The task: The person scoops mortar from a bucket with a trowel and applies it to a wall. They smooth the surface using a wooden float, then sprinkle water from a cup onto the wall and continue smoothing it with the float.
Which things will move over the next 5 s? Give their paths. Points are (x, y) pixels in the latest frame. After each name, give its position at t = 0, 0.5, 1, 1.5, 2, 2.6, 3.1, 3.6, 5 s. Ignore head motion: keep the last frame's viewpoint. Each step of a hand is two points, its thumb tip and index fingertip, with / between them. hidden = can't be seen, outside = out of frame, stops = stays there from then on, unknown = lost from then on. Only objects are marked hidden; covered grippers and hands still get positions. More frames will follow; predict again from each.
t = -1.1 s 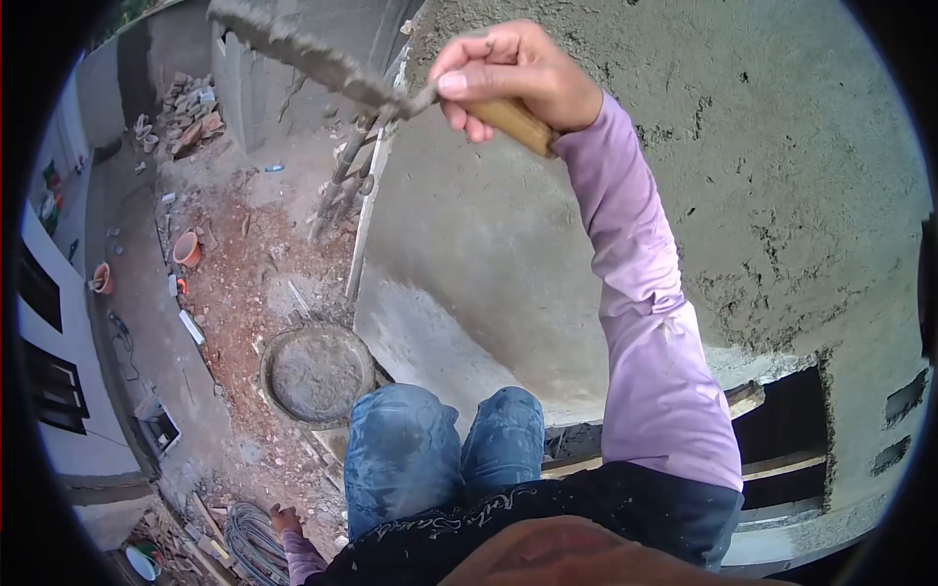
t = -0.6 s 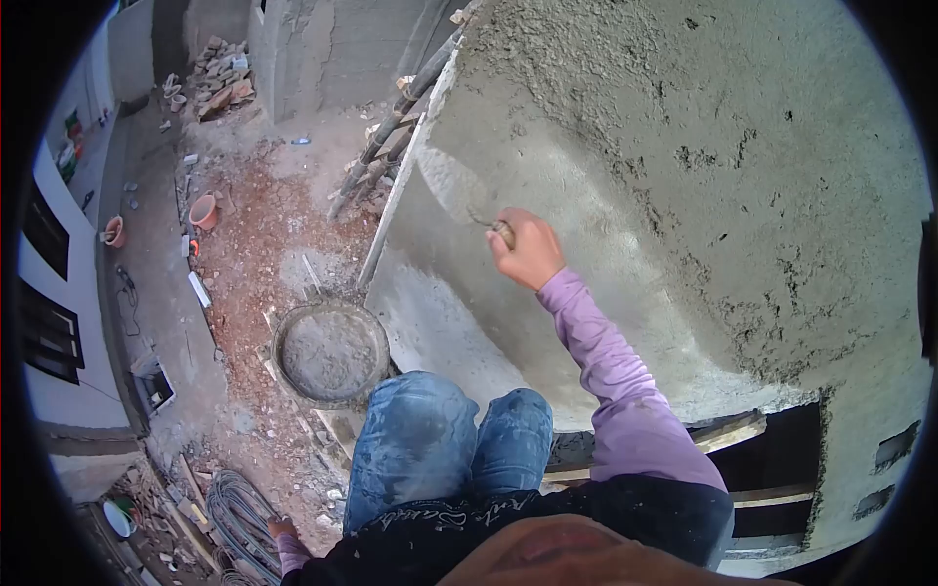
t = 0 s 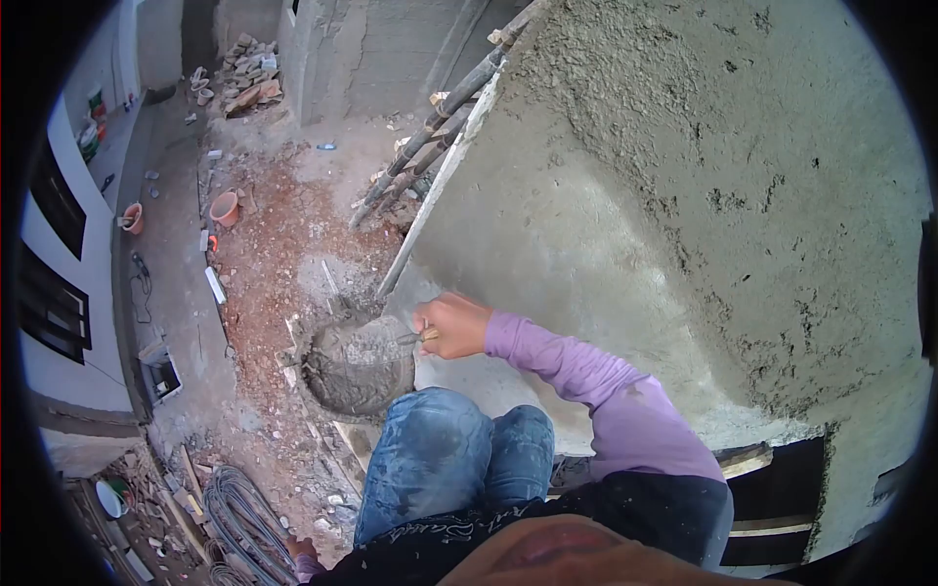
wooden-handled metal trowel: (381, 341) (391, 337) (393, 340) (370, 378) (459, 197) (499, 139) (365, 381) (400, 294) (359, 373)
left hand: (306, 535)/(291, 529) (271, 460)/(259, 456) (318, 395)/(271, 387) (300, 479)/(270, 482) (297, 538)/(278, 536) (304, 539)/(291, 537) (317, 520)/(302, 513) (294, 509)/(284, 503) (310, 509)/(295, 501)
right hand: (424, 348)/(425, 331) (435, 351)/(437, 335) (428, 356)/(432, 346) (399, 382)/(404, 374) (516, 196)/(513, 194) (525, 163)/(533, 152) (386, 387)/(391, 378) (444, 314)/(450, 298) (384, 377)/(387, 368)

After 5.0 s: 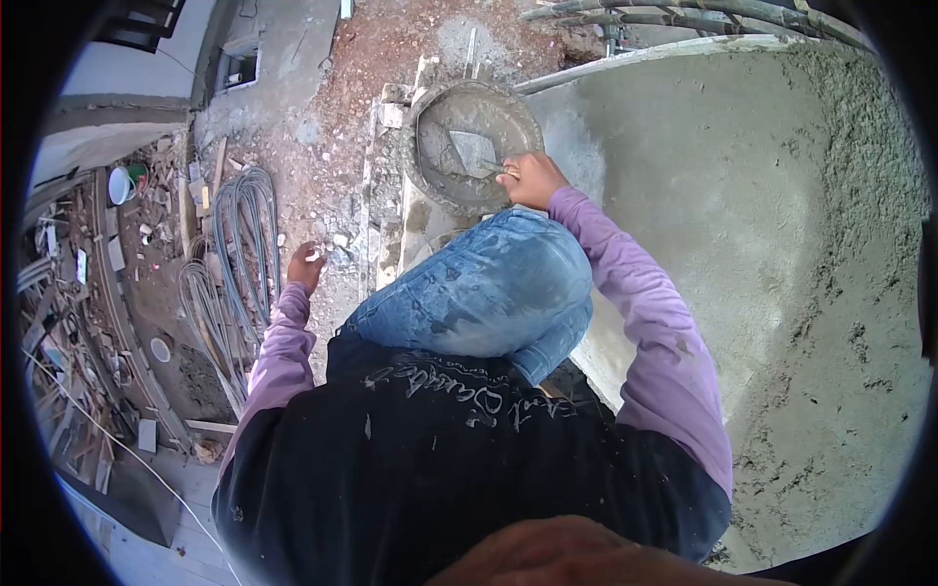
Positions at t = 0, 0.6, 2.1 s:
wooden-handled metal trowel: (479, 157) (867, 82) (662, 130)
left hand: (322, 257)/(311, 242) (298, 227)/(289, 216) (307, 252)/(295, 239)
right hand: (504, 179)/(511, 172) (891, 185)/(887, 169) (690, 209)/(703, 194)

